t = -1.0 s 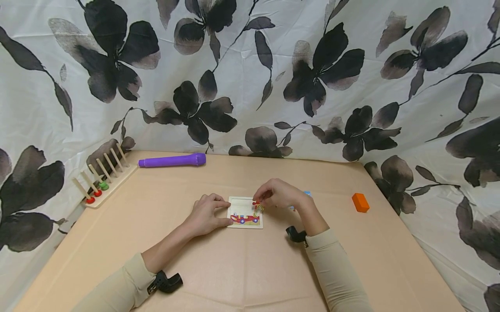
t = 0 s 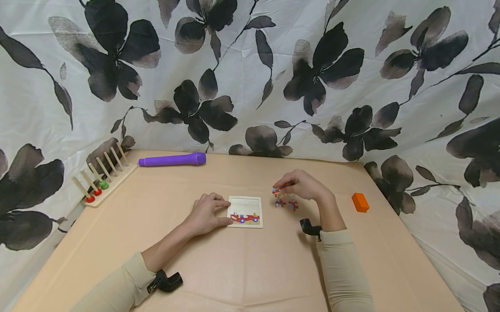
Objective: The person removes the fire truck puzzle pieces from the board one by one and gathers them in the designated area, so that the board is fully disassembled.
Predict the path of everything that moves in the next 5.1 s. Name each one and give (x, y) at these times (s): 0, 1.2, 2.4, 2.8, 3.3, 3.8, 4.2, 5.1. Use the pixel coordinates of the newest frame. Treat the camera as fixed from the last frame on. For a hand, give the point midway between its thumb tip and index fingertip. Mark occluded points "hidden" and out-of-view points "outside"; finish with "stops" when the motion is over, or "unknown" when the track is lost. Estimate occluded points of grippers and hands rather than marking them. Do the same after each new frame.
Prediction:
red and yellow puzzle piece: (278, 193) (301, 191) (310, 204) stops
right hand: (276, 191) (299, 188) (309, 200) (308, 201) (307, 202) (307, 203) (306, 201) (288, 184)

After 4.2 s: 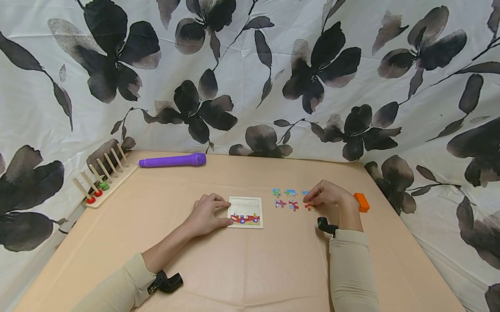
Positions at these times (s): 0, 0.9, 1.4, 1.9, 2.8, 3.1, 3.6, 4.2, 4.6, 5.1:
right hand: (307, 201) (288, 184) (272, 184) (260, 187) (247, 197) (242, 201) (236, 210) (235, 217) stops

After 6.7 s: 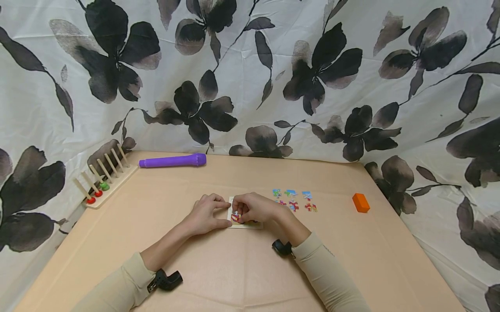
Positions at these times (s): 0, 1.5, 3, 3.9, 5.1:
puzzle piece with red and white truck front: (236, 217) (238, 215) (269, 193) (279, 205) (282, 215)
right hand: (235, 219) (237, 214) (269, 192) (280, 204) (282, 213)

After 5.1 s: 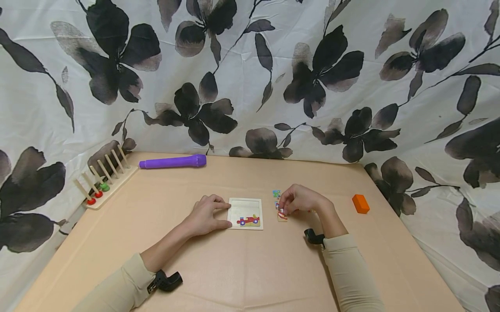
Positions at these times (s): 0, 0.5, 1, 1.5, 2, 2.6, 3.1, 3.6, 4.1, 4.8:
right hand: (281, 213) (281, 216) (281, 217) (281, 217) (281, 217) (267, 205) (259, 203) (250, 208) (244, 216) (242, 224)

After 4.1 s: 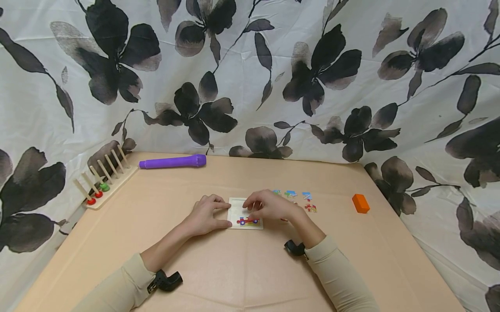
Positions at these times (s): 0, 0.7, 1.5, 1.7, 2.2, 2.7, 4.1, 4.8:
puzzle piece with red truck body and blue wheel: (244, 222) (244, 222) (243, 221) (243, 220) (244, 220) (243, 220) (246, 217) (262, 207)
right hand: (245, 215) (242, 223) (242, 223) (242, 223) (242, 223) (242, 221) (245, 216) (261, 207)

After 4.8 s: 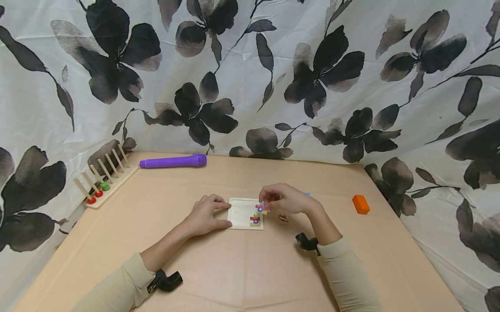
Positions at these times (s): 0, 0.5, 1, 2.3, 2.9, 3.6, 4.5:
puzzle piece with red truck body and blue wheel: (262, 208) (278, 211) (294, 209) (296, 217) stops
right hand: (261, 208) (279, 209) (293, 207) (295, 215) (295, 216) (294, 216) (281, 202)

